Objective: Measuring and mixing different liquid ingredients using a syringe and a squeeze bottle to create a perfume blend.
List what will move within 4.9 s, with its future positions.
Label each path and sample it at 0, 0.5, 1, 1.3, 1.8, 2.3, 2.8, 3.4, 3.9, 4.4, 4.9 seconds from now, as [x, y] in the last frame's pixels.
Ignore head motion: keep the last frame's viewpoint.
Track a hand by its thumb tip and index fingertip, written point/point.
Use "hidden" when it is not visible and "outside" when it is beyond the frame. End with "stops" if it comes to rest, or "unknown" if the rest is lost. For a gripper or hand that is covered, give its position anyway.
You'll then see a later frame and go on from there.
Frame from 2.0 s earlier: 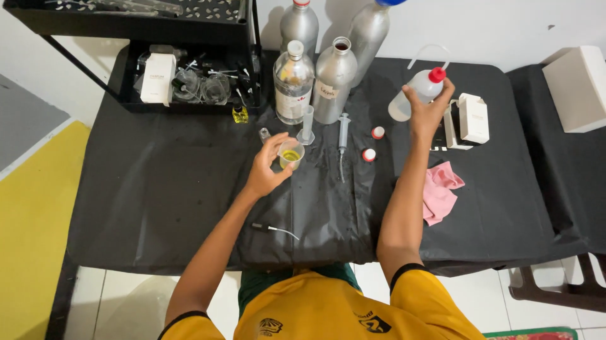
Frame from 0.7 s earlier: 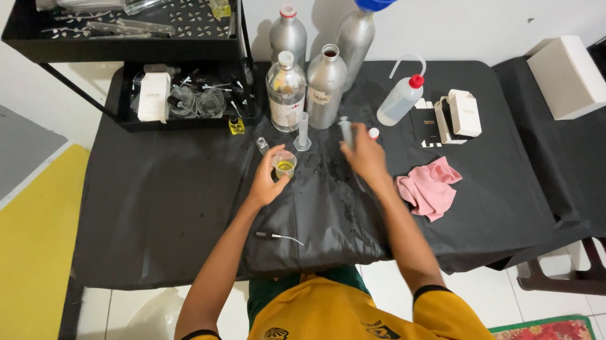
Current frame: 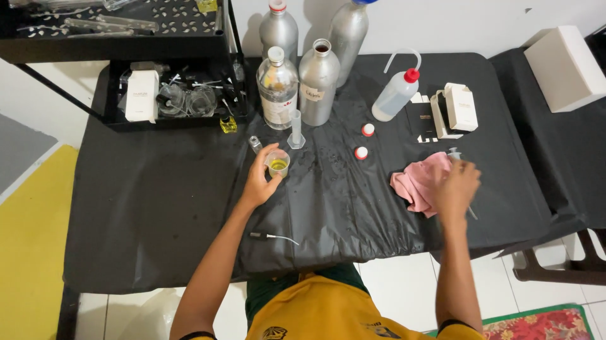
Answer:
pink cloth: [419, 183] [385, 172] [325, 168] [325, 167] [326, 166] [332, 168] [329, 178] [329, 155] [328, 164] [399, 146] [411, 156]
right hand: [432, 166]/[447, 164] [389, 166]/[393, 162] [297, 174]/[311, 143] [292, 175]/[304, 147] [297, 171]/[304, 146] [311, 173]/[313, 153] [309, 188]/[311, 171] [307, 176]/[308, 147] [317, 175]/[318, 162] [402, 144]/[410, 138] [321, 177]/[320, 149]

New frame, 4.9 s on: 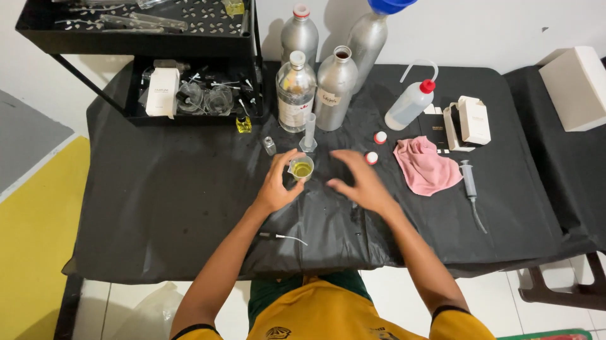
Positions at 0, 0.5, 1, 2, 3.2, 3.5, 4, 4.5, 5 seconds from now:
small clear plastic beaker: [301, 169] [307, 164] [320, 153] stops
small glass perfume bottle: [270, 145] [270, 145] [272, 146] [303, 162] stops
left hand: [303, 179]/[296, 149] [277, 162]/[253, 133] [279, 154]/[269, 140] [303, 171]/[302, 150] stops
right hand: [334, 181]/[334, 154] [305, 178]/[311, 153] [317, 164]/[326, 143] [326, 161]/[331, 140] stops

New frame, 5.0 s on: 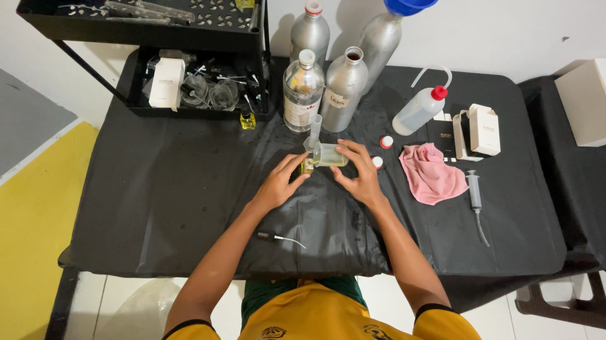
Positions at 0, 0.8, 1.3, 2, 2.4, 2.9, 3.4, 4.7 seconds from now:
small clear plastic beaker: [329, 155] [329, 156] [327, 157] [328, 155] [328, 156] [328, 156] [328, 156] [344, 146]
right hand: [332, 165]/[337, 147] [331, 165]/[335, 148] [328, 166]/[332, 150] [331, 165]/[337, 145] [330, 165]/[335, 148] [329, 165]/[334, 149] [330, 165]/[335, 148] [339, 159]/[354, 136]

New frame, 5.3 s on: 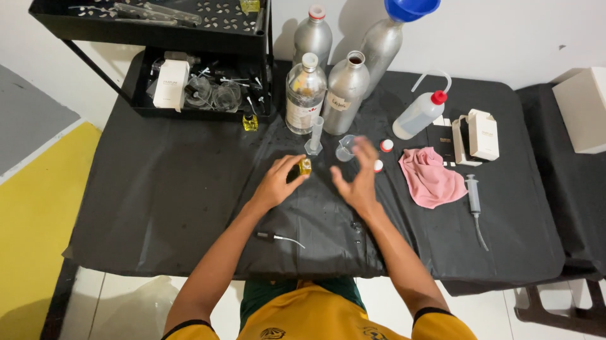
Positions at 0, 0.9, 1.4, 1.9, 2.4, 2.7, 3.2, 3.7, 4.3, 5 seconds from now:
small glass perfume bottle: [305, 167] [310, 174] stops
black spray pump with tube: hidden hidden hidden hidden [227, 77] [229, 99] [297, 148] [316, 160] stops
left hand: [305, 177]/[305, 156] [305, 174]/[303, 151] [231, 87]/[235, 82] [246, 89]/[245, 90] [229, 83]/[232, 73] [232, 105]/[235, 95] [296, 149]/[304, 141] [314, 165]/[322, 158] [314, 171]/[321, 157] [316, 171]/[312, 156]
right hand: [332, 166]/[352, 144] [310, 182]/[312, 165] stops

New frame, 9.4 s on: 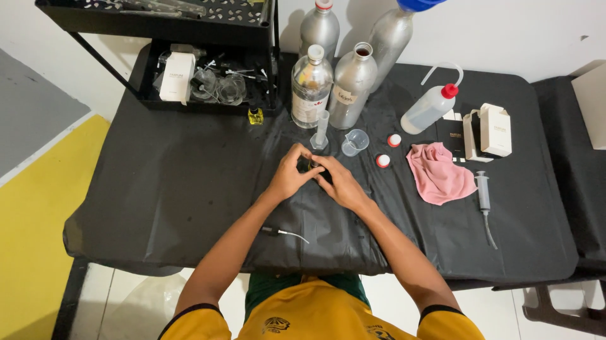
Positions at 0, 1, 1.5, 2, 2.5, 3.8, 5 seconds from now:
left hand: [321, 170]/[312, 157] [321, 173]/[319, 149] [317, 169]/[320, 148] [317, 168]/[320, 158] [317, 167]/[316, 160] [320, 171]/[318, 156] [321, 172]/[320, 155]

